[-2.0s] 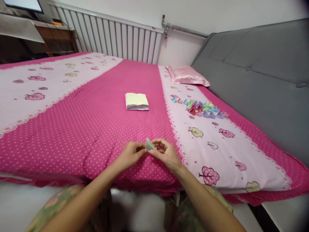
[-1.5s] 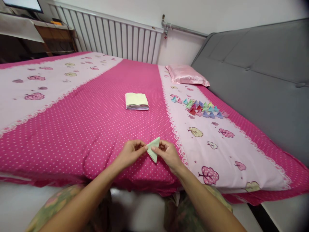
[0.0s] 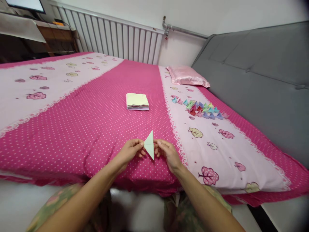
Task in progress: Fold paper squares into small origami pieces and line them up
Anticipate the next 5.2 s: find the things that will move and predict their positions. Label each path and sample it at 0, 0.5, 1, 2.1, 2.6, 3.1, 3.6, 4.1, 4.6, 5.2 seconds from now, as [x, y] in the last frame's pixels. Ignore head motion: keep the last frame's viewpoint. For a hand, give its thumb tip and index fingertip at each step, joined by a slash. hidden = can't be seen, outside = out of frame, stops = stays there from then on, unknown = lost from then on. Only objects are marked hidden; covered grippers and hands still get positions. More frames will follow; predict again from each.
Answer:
light green origami paper: [150, 145] [150, 145] [154, 151] [153, 152] [151, 149] [152, 148] [152, 148] [150, 148] [152, 150] [155, 148]
left hand: [146, 143]/[146, 147] [147, 143]/[146, 147] [150, 147]/[149, 152] [154, 153]/[155, 141] [154, 148]/[157, 146] [147, 149]/[150, 145] [150, 147]/[154, 144] [154, 151]/[152, 146] [154, 154]/[153, 142] [157, 154]/[153, 158]
right hand: [158, 142]/[152, 142] [154, 148]/[151, 143] [150, 151]/[149, 145] [155, 150]/[150, 144] [156, 147]/[151, 141] [153, 147]/[151, 141] [159, 147]/[155, 141] [153, 147]/[156, 142] [155, 144]/[154, 145] [158, 142]/[158, 144]

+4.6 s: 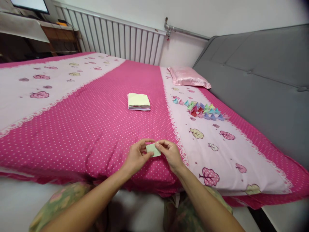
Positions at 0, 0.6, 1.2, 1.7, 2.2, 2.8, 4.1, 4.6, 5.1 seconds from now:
light green origami paper: [154, 150] [156, 148] [154, 144] [154, 145] [156, 148] [157, 149] [152, 143] [150, 148] [149, 149]
left hand: [156, 153]/[155, 142] [158, 153]/[155, 157] [158, 151]/[154, 155] [158, 152]/[153, 156] [161, 155]/[155, 160] [161, 156]/[155, 162] [151, 143]/[152, 149] [152, 144]/[153, 149] [150, 144]/[150, 149]
right hand: [156, 144]/[155, 145] [160, 142]/[159, 144] [155, 145]/[155, 147] [154, 147]/[154, 149] [156, 144]/[154, 147] [159, 142]/[158, 147] [154, 145]/[153, 146] [155, 145]/[152, 151] [155, 147]/[153, 142]

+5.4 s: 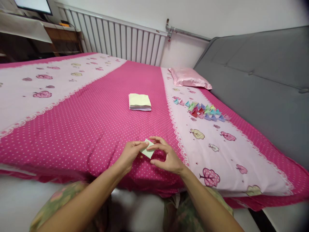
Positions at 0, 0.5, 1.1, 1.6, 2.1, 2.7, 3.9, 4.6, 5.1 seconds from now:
light green origami paper: [148, 148] [149, 150] [152, 152] [155, 153] [156, 156] [152, 147] [154, 158] [153, 153] [150, 150]
left hand: [150, 143]/[150, 149] [150, 144]/[150, 152] [153, 146]/[153, 154] [154, 148]/[156, 156] [158, 155]/[157, 161] [153, 144]/[155, 149] [158, 155]/[151, 162] [153, 147]/[153, 156] [157, 153]/[155, 149]
right hand: [152, 161]/[148, 150] [152, 157]/[148, 150] [152, 151]/[151, 150] [153, 150]/[159, 147] [153, 150]/[157, 151] [156, 146]/[156, 146] [153, 150]/[153, 151] [156, 145]/[158, 148] [155, 146]/[157, 147]

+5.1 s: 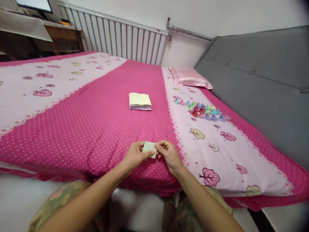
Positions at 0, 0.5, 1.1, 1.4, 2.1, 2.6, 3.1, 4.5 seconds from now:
light green origami paper: [150, 149] [150, 141] [152, 145] [153, 145] [154, 141] [154, 143] [151, 147] [153, 147]
left hand: [157, 152]/[155, 149] [152, 145]/[152, 144] [149, 148]/[154, 145] [152, 149]/[154, 144] [153, 144]/[151, 146] [153, 145]/[150, 142] [153, 146]/[152, 145] [153, 148]/[150, 149]

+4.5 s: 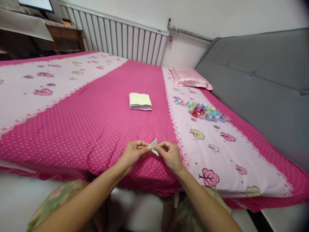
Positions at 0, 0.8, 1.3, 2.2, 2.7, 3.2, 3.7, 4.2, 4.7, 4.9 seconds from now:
left hand: [153, 148]/[150, 148] [152, 145]/[150, 145] [153, 147]/[152, 145] [150, 142]/[150, 144] [154, 147]/[153, 146] [153, 148]/[153, 146] [149, 141]/[152, 144] [151, 142]/[151, 142] [155, 144]/[153, 141] [155, 144]/[155, 143]
right hand: [155, 146]/[155, 150] [154, 147]/[154, 143] [154, 147]/[153, 147] [158, 144]/[156, 144] [156, 147]/[154, 146] [154, 147]/[154, 147] [157, 145]/[156, 145] [157, 145]/[156, 144] [158, 144]/[157, 142] [156, 146]/[155, 143]

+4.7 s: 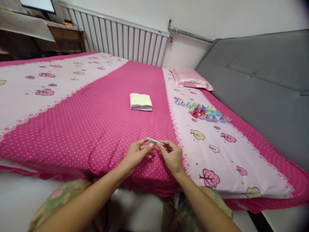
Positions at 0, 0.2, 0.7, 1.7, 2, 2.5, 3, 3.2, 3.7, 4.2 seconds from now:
light green origami paper: [154, 142] [152, 142] [150, 143] [151, 146] [151, 147] [151, 148] [151, 149] [151, 151] [153, 148] [154, 147]
left hand: [156, 145]/[154, 141] [156, 144]/[156, 144] [154, 144]/[156, 143] [154, 147]/[157, 145] [154, 147]/[158, 147] [153, 148]/[157, 148] [149, 153]/[155, 149] [149, 153]/[156, 148] [151, 149]/[153, 146] [151, 151]/[154, 147]
right hand: [159, 145]/[158, 142] [157, 146]/[156, 143] [154, 148]/[153, 145] [153, 150]/[153, 145] [153, 150]/[152, 146] [154, 150]/[151, 146] [153, 154]/[151, 147] [153, 153]/[151, 147] [155, 148]/[156, 145] [158, 148]/[156, 144]

